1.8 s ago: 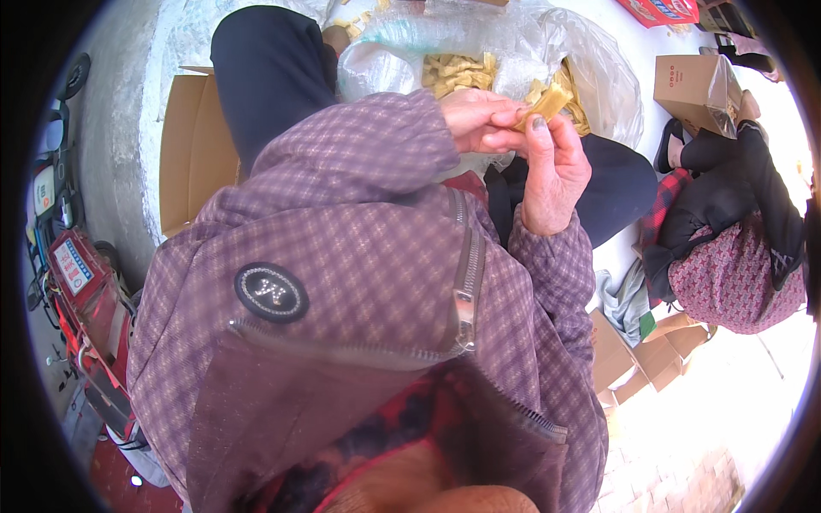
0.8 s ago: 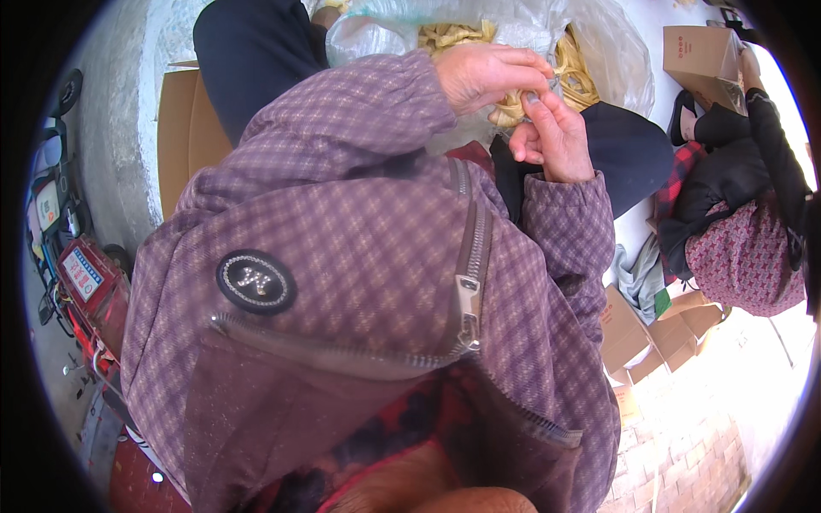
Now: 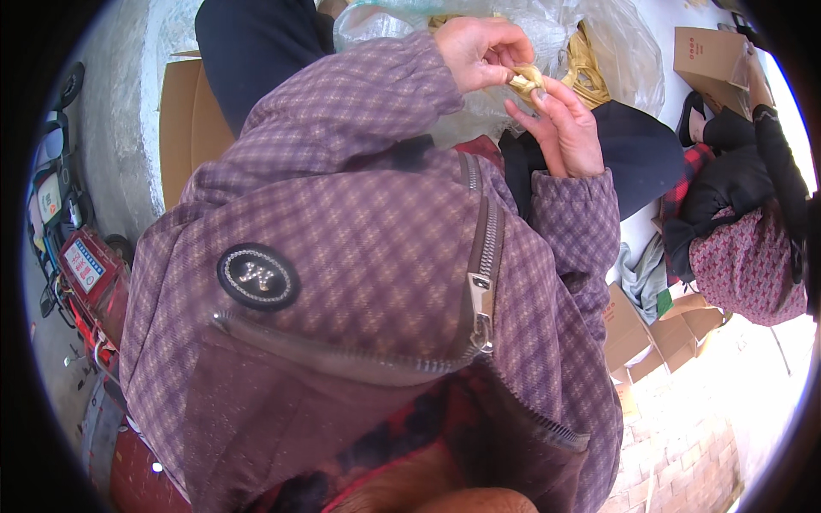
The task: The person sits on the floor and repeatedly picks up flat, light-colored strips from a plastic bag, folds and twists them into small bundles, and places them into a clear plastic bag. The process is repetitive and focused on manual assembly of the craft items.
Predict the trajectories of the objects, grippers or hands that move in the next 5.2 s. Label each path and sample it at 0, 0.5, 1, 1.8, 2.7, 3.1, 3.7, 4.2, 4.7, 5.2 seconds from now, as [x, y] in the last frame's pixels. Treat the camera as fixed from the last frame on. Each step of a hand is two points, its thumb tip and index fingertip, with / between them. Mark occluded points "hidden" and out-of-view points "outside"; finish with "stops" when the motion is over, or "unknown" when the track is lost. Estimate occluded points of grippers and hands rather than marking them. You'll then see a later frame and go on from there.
long pale yellow strip: [526, 82] [539, 88] [532, 84] [528, 96] outside outside [544, 111] [557, 111] [557, 102] [519, 123]
left hand: [511, 80]/[528, 65] [525, 75]/[510, 97] [504, 38]/[478, 63] [541, 92]/[535, 85] outside [503, 11]/[495, 2] [550, 84]/[559, 96] [553, 92]/[560, 100] [516, 95]/[541, 93] [513, 118]/[536, 111]
right hand: [542, 91]/[529, 71] [541, 89]/[525, 87] [546, 109]/[534, 104] [548, 138]/[541, 130] outside [560, 17]/outside [554, 144]/[563, 122] [551, 123]/[550, 108] [556, 105]/[543, 104] [536, 119]/[505, 137]

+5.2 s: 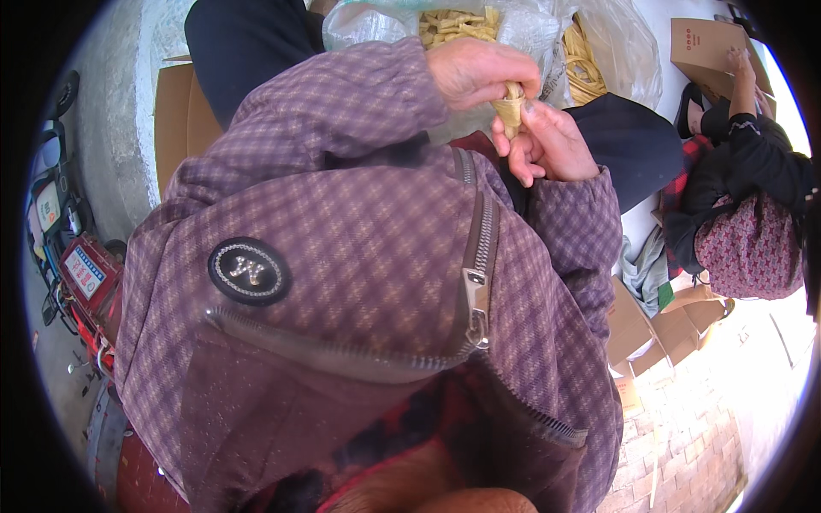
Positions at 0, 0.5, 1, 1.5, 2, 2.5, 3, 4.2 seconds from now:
long pale yellow strip: [511, 110] [513, 77] [512, 80] [536, 85] [530, 95] [510, 77] outside [544, 98]
left hand: [504, 106]/[527, 97] [508, 75]/[515, 66] [497, 76]/[507, 65] [540, 80]/[517, 87] [504, 43]/[475, 73] [522, 81]/[520, 77] outside [546, 82]/[548, 95]
right hand: [528, 104]/[497, 125] [513, 91]/[518, 79] [527, 90]/[517, 72] [521, 91]/[531, 76] [547, 146]/[547, 131] [529, 126]/[525, 112] outside [545, 118]/[538, 99]

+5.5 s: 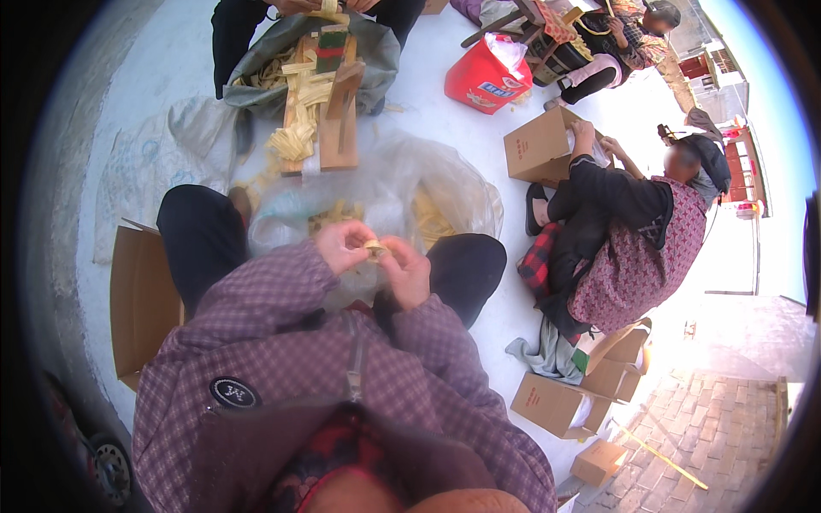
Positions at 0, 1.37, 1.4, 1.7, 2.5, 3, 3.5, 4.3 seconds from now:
long pale yellow strip: [373, 249] [364, 258] [366, 260] [356, 259] [362, 247] [373, 244] [354, 254] [368, 272]
left hand: [366, 252]/[371, 244] [344, 232]/[338, 255] [344, 234]/[338, 257] [368, 266]/[372, 262] [336, 219]/[335, 225] [307, 197]/[308, 205] [370, 263]/[373, 273] [355, 274]/[373, 261]
right hand: [380, 256]/[378, 244] [386, 280]/[380, 278] [387, 284]/[381, 282] [378, 283]/[371, 278] [384, 271]/[375, 278] [408, 278]/[398, 289] [376, 290]/[372, 266] [377, 268]/[366, 266]

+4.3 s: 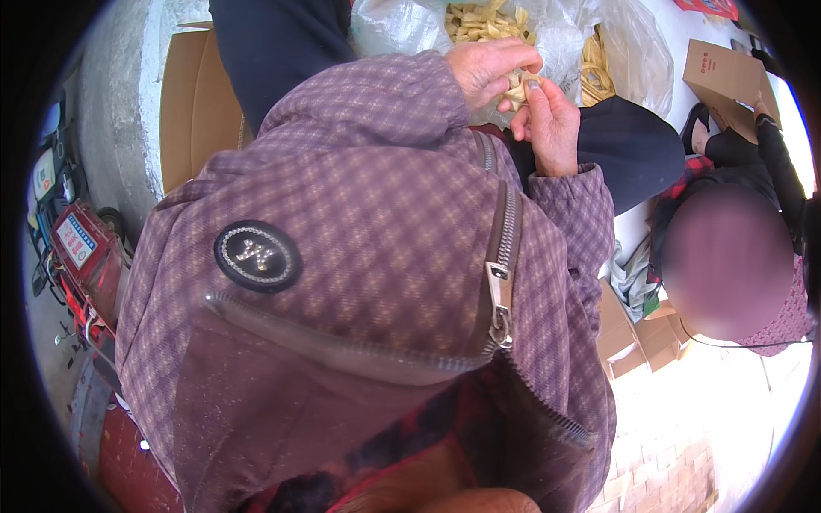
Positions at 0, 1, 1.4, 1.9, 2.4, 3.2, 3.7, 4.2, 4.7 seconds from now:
long pale yellow strip: [520, 88] [519, 81] [521, 75] [523, 85] [528, 83] [498, 85] [539, 70] [551, 92] [552, 103]
left hand: [499, 84]/[532, 77] [515, 73]/[522, 64] [512, 81]/[511, 70] [527, 77]/[513, 86] [529, 55]/[495, 70] [517, 101]/[520, 95] [563, 78]/[550, 72] [528, 52]/[526, 59] [523, 100]/[541, 88]
right hand: [533, 88]/[517, 81] [521, 89]/[522, 77] [533, 85]/[521, 71] [542, 80]/[519, 76] [550, 84]/[531, 84] [517, 116]/[509, 109] [544, 85]/[536, 70] [601, 114]/[583, 101] [569, 100]/[557, 88]

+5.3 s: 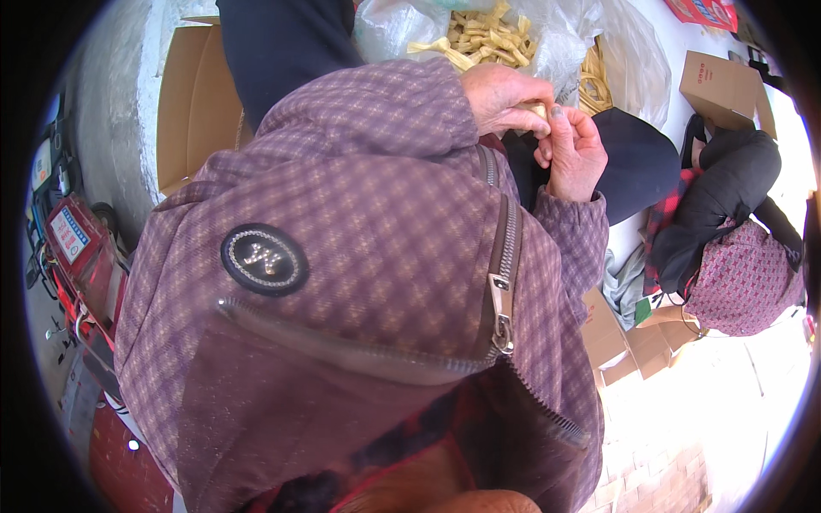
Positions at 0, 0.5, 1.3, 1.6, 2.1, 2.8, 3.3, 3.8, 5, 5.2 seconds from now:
long pale yellow strip: [532, 110] [449, 65] [576, 106] [457, 52] [450, 39] [496, 42] [486, 16] [500, 26] outside outside
left hand: [537, 135]/[545, 114] [542, 144]/[549, 139] [562, 112]/[579, 96] [477, 10]/[486, 14] [476, 23]/[471, 22] [506, 68]/[506, 47] [498, 17]/[502, 33] outside/[500, 2] outside outside
right hand: [557, 109]/[550, 112] [565, 115]/[553, 152] [549, 141]/[551, 114] [523, 114]/[526, 92] [498, 47]/[501, 31] [508, 50]/[502, 64] [534, 30]/[524, 43] [517, 52]/[508, 46] outside outside

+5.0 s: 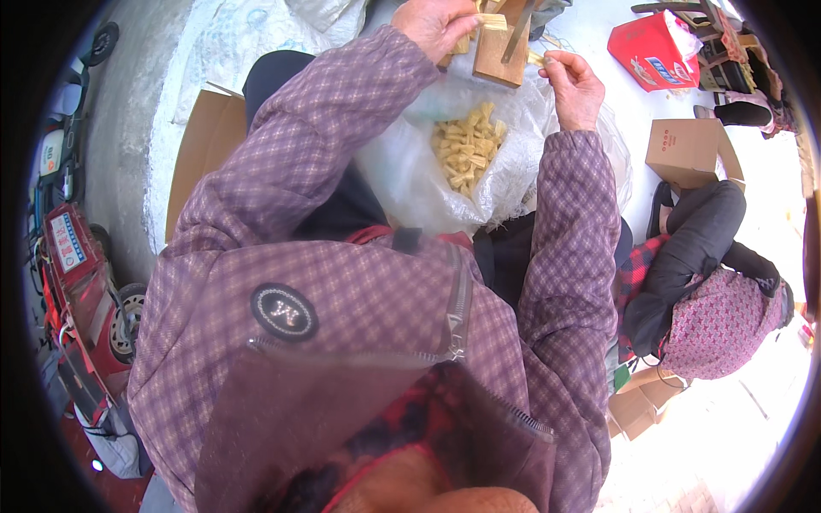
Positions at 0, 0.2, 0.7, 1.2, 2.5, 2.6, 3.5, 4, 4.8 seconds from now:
long pale yellow strip: [500, 32] [521, 73] [527, 32] [513, 46] [426, 64] [463, 113] hidden hidden hidden
left hand: [479, 27]/[476, 17] [514, 58]/[515, 46] [495, 24]/[500, 17] [477, 27]/[477, 21] [436, 80]/[430, 60] [463, 128]/[459, 106] [447, 143]/[449, 140] [451, 143]/[455, 138] [490, 149]/[496, 139]
right hand: [544, 56]/[544, 51] [533, 57]/[528, 52] [556, 37]/[549, 34] [541, 63]/[539, 64] [492, 150]/[491, 145] [483, 156]/[484, 147] [571, 165]/[568, 170] [547, 177]/[551, 182] [575, 189]/[571, 187]

